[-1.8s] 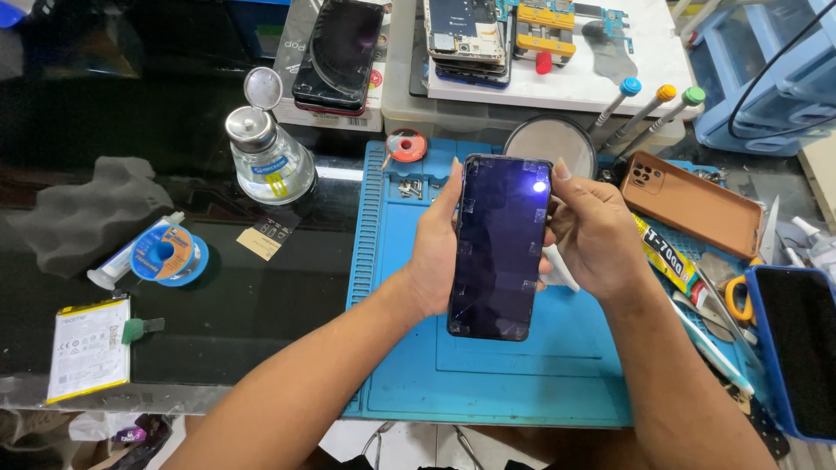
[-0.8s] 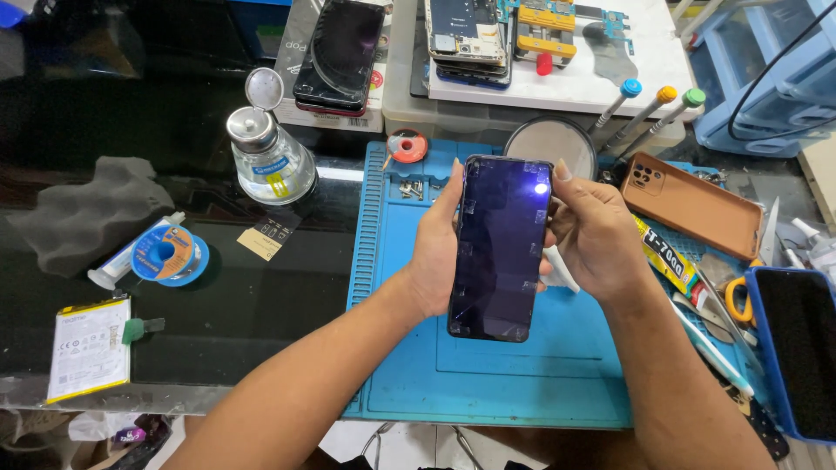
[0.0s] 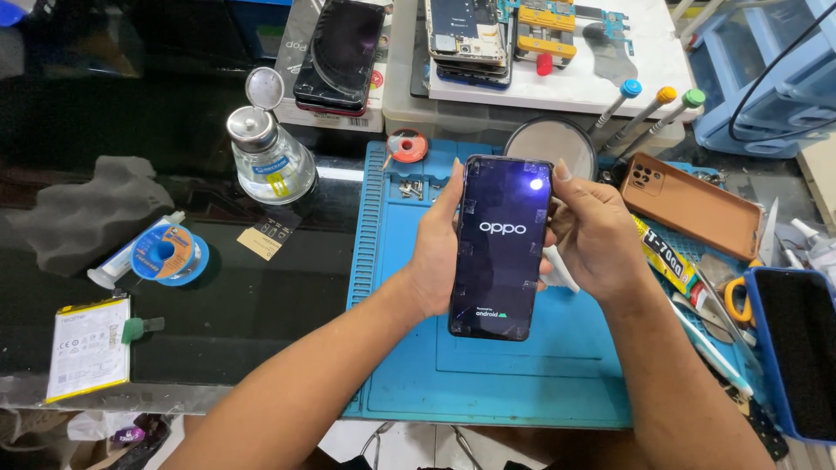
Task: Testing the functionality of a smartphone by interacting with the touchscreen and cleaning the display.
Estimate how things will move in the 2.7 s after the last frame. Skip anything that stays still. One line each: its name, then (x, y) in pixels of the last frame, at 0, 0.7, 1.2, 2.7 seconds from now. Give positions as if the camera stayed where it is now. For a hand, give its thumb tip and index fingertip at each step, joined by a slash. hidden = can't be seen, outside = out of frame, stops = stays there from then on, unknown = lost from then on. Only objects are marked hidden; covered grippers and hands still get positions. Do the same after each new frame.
black OPPO smartphone: (500, 248) (506, 254) (506, 263) (509, 269)
left hand: (454, 162)/(550, 215) (462, 169)/(552, 211) (476, 177)/(506, 231) (491, 169)/(501, 174)
right hand: (560, 168)/(538, 214) (560, 171)/(525, 168) (548, 176)/(527, 185) (548, 186)/(534, 186)

